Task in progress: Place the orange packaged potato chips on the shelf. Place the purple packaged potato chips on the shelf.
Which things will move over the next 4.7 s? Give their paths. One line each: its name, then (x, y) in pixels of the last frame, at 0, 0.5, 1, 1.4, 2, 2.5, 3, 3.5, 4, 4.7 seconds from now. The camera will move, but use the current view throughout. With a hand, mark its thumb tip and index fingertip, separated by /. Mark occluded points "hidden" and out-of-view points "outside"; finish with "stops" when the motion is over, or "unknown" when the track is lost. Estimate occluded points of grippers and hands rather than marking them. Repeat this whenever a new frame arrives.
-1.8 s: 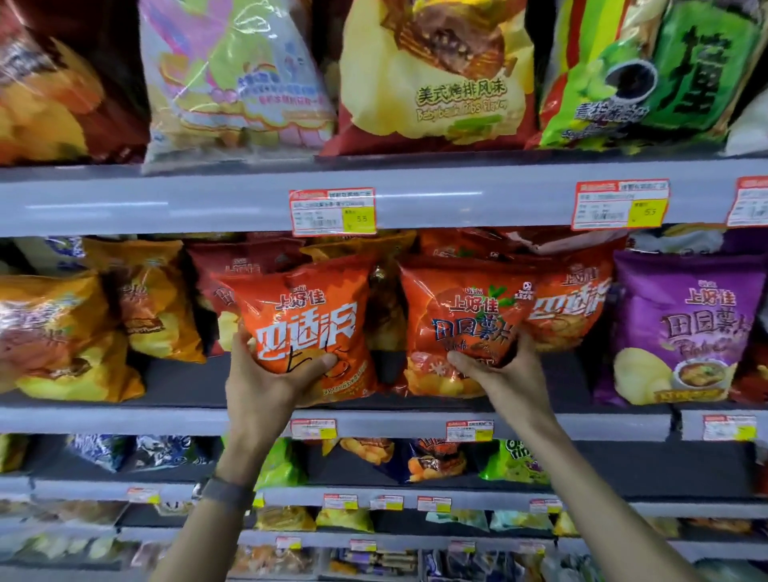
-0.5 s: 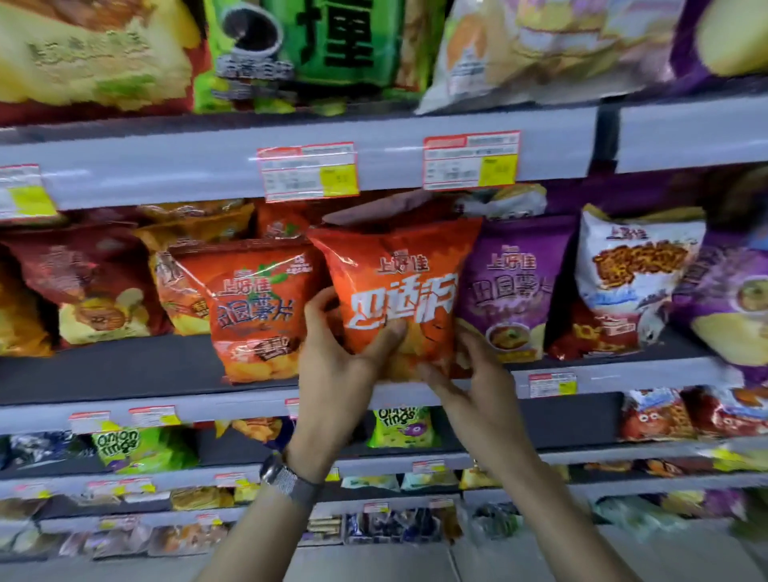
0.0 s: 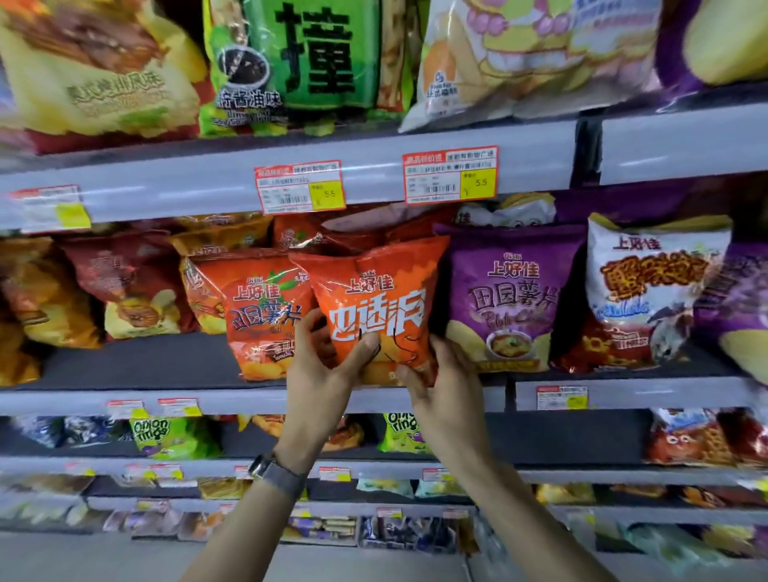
orange chip bag with white lettering: (374, 312) (361, 320) (352, 323) (377, 304) stops
purple potato chip bag: (506, 298) (506, 298) (506, 298) (506, 298) (506, 298) (506, 297) (512, 323) (385, 377) (431, 376) (677, 290)
white crab snack bag: (646, 294) (646, 294) (646, 294) (646, 294) (646, 294) (644, 294) (656, 290) (532, 290) (520, 276) (470, 305)
left hand: (374, 339)/(331, 310) (351, 340)/(318, 309) (339, 357)/(323, 326) (345, 411)/(343, 383) (499, 388)/(453, 312) (532, 320)/(475, 292) (537, 365)/(460, 324) (398, 426)/(349, 394) (439, 416)/(381, 366) (688, 317)/(610, 275)
right hand: (399, 365)/(420, 332) (384, 366)/(406, 337) (376, 378)/(402, 340) (419, 406)/(437, 383) (615, 400)/(634, 371) (652, 326)/(688, 283) (648, 323)/(682, 298) (517, 321)/(550, 297) (503, 336)/(526, 288) (720, 336)/(717, 299)

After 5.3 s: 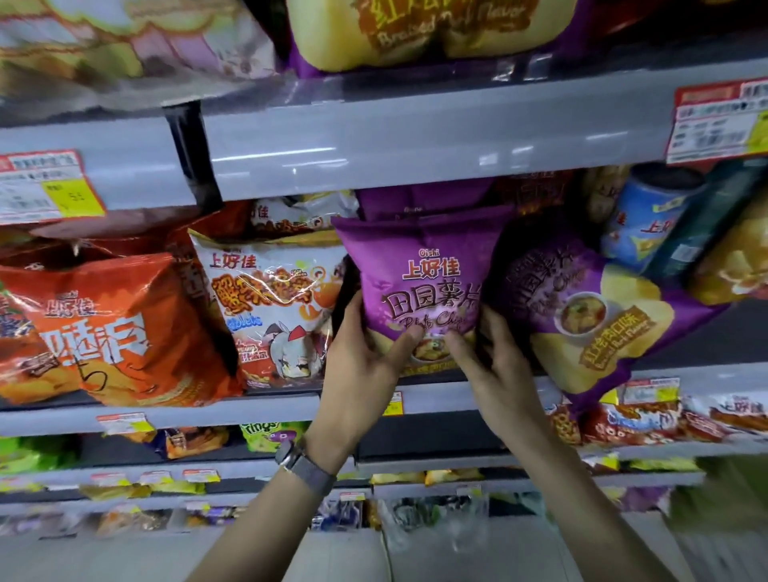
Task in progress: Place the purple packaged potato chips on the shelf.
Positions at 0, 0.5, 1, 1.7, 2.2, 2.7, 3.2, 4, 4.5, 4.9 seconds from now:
purple potato chip bag: (594, 322) (594, 322) (596, 300) (564, 318) (595, 322) (731, 340) outside outside outside outside
left hand: (420, 329)/(385, 290) (378, 420)/(383, 370) (500, 411)/(491, 355) (571, 350)/(589, 356) (579, 375)/(579, 356) (705, 401)/(689, 333) outside outside outside outside
right hand: (449, 335)/(461, 299) (452, 371)/(471, 335) (518, 359)/(536, 322) (581, 323)/(608, 276) (631, 386)/(675, 326) (763, 429)/outside outside outside outside outside

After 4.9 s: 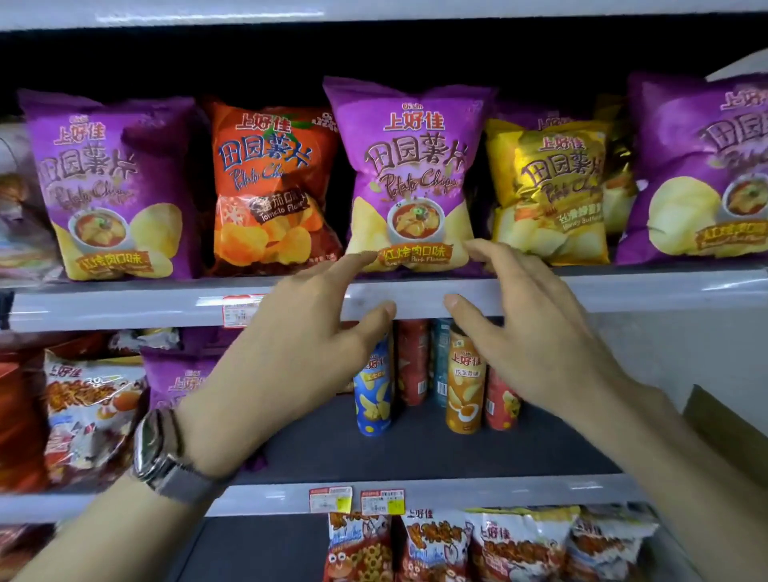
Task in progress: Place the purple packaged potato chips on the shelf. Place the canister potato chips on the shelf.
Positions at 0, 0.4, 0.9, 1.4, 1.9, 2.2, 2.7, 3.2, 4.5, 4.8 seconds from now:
blue chip canister: (373, 386) (373, 386) (373, 386) (361, 373) (316, 382) (316, 381) (315, 383) (315, 382) (337, 381) (415, 390)
orange-yellow chip canister: (466, 384) (466, 384) (466, 384) (463, 372) (407, 377) (368, 376) stops
pinkish-red chip canister: (503, 402) (503, 402) (503, 402) (503, 402) (503, 402) (503, 402) (503, 402) (505, 370) (413, 378) (413, 378)
left hand: (390, 302)/(379, 245) (393, 403)/(387, 377) (371, 432)/(361, 399) (374, 409)/(352, 387) (327, 416)/(307, 397) (324, 422)/(304, 398) (323, 425)/(302, 400) (322, 428)/(302, 403) (341, 431)/(326, 397) (397, 439)/(390, 399)
right hand: (453, 292)/(469, 235) (430, 403)/(435, 381) (440, 430)/(454, 413) (445, 410)/(473, 393) (395, 417)/(417, 401) (360, 414)/(385, 395) (428, 408)/(453, 392) (483, 401)/(511, 393) (374, 435)/(393, 407) (401, 434)/(425, 408)

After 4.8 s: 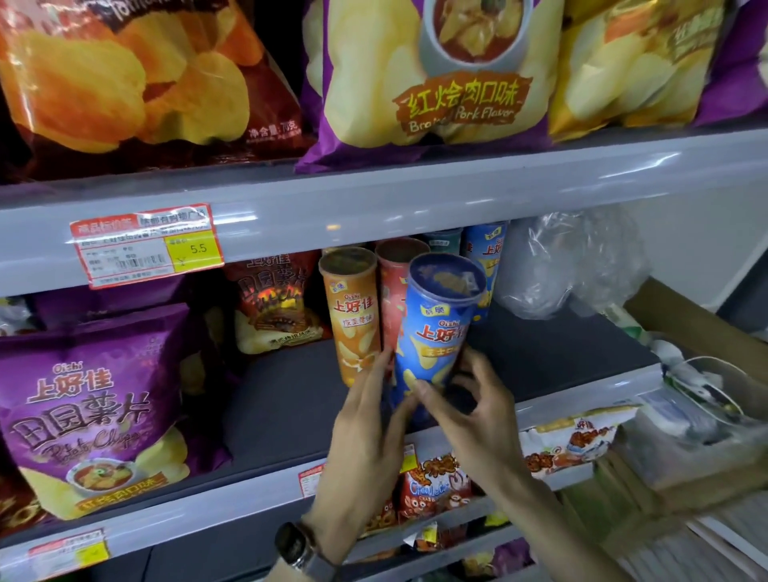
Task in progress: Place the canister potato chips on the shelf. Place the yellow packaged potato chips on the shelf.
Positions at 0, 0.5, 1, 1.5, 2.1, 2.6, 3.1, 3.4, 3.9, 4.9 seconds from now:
blue chip canister: (434, 330) (502, 287) (505, 286) (505, 285) (502, 291) stops
yellow potato chip bag: (636, 58) (636, 58) (636, 58) (636, 58) (636, 58) (636, 58) (633, 2) outside outside outside
purple potato chip bag: (738, 66) (738, 66) (738, 66) (738, 66) (738, 66) (738, 66) outside outside outside outside
left hand: (411, 394)/(392, 345) (359, 370)/(328, 336) (359, 375)/(337, 338) (365, 402)/(350, 371) (624, 402)/(587, 344) outside outside outside outside outside
right hand: (418, 387)/(439, 348) (496, 314)/(502, 299) (501, 314)/(506, 298) (510, 316)/(512, 310) (649, 363)/(618, 338) outside outside outside outside outside

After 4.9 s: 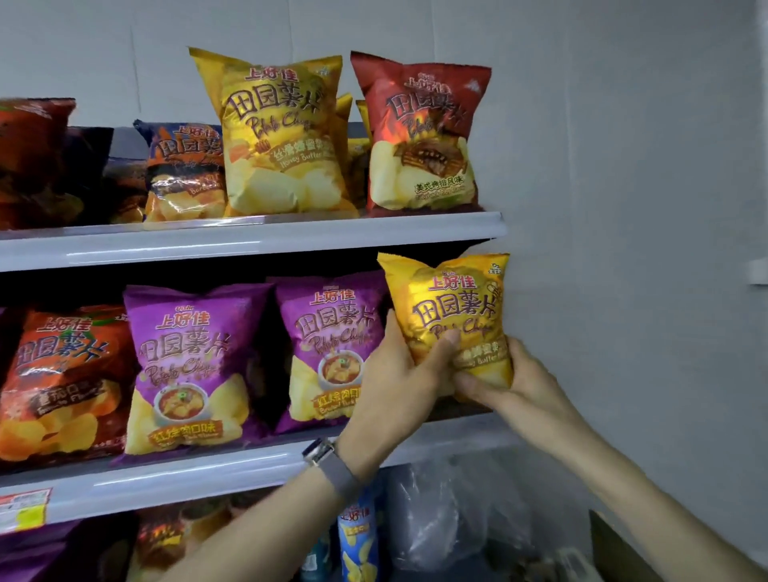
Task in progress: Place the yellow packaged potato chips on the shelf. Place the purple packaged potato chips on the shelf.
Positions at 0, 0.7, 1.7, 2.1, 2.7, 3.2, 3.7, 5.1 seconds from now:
yellow potato chip bag: (451, 322) (446, 342) (469, 348) (469, 348) (469, 348) hidden hidden hidden
large orange tomato chip bag: (65, 384) (65, 384) (65, 384) (65, 384) (65, 384) (52, 381) (87, 371) outside
left hand: (458, 333)/(431, 317) (465, 394)/(437, 369) (229, 427)/(239, 393) (17, 427)/(33, 369) outside outside outside outside
right hand: (448, 382)/(472, 346) (459, 387)/(472, 359) (266, 414)/(286, 380) (161, 398)/(238, 324) (140, 379)/(205, 305) outside/(108, 347) (32, 379)/(138, 339) outside/(4, 347)

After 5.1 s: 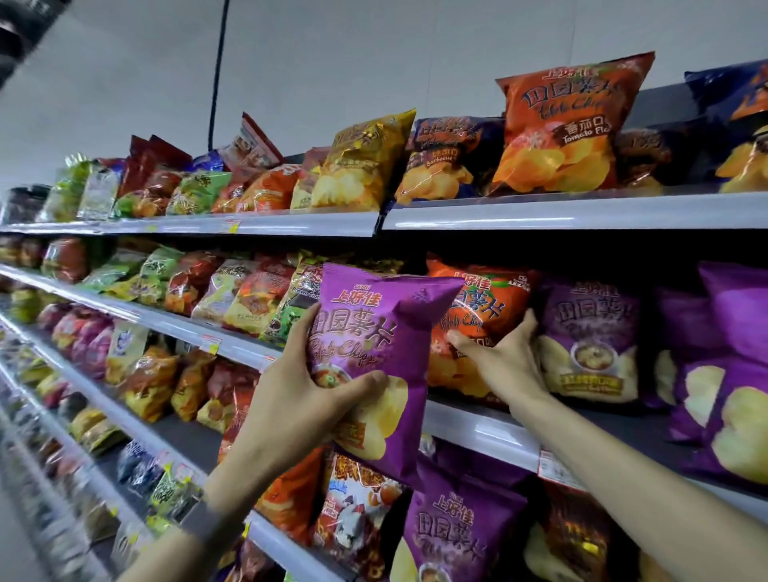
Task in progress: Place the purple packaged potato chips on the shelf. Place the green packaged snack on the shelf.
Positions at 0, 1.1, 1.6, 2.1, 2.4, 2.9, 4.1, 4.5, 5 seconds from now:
purple potato chip bag: (372, 360) (597, 345) (600, 353) (599, 350) (599, 350) (599, 350) hidden hidden hidden
large orange tomato chip bag: (480, 326) (464, 327) stops
green prawn cracker bag: (298, 300) (298, 300) (298, 300) (298, 300) (298, 300) (298, 300) (315, 304) (290, 281) (230, 290)
pastel pony corn snack bag: (364, 321) (364, 321) (364, 321) (364, 321) (364, 321) (364, 321) (384, 328) (386, 317) (344, 306)
left hand: (386, 377)/(326, 297) (601, 363)/(539, 297) (583, 387)/(549, 352) (568, 447)/(526, 388) (567, 477)/(537, 427) (417, 433)/(401, 405) (317, 302)/(293, 282) (292, 275)/(275, 257) (229, 287)/(219, 272)
right hand: (446, 329)/(529, 303) (625, 410)/(649, 355) (630, 458)/(657, 373) (657, 493)/(669, 395) (668, 517)/(650, 440) (452, 421)/(457, 398) (353, 313)/(412, 297) (355, 316)/(408, 285) (313, 304)/(368, 279)

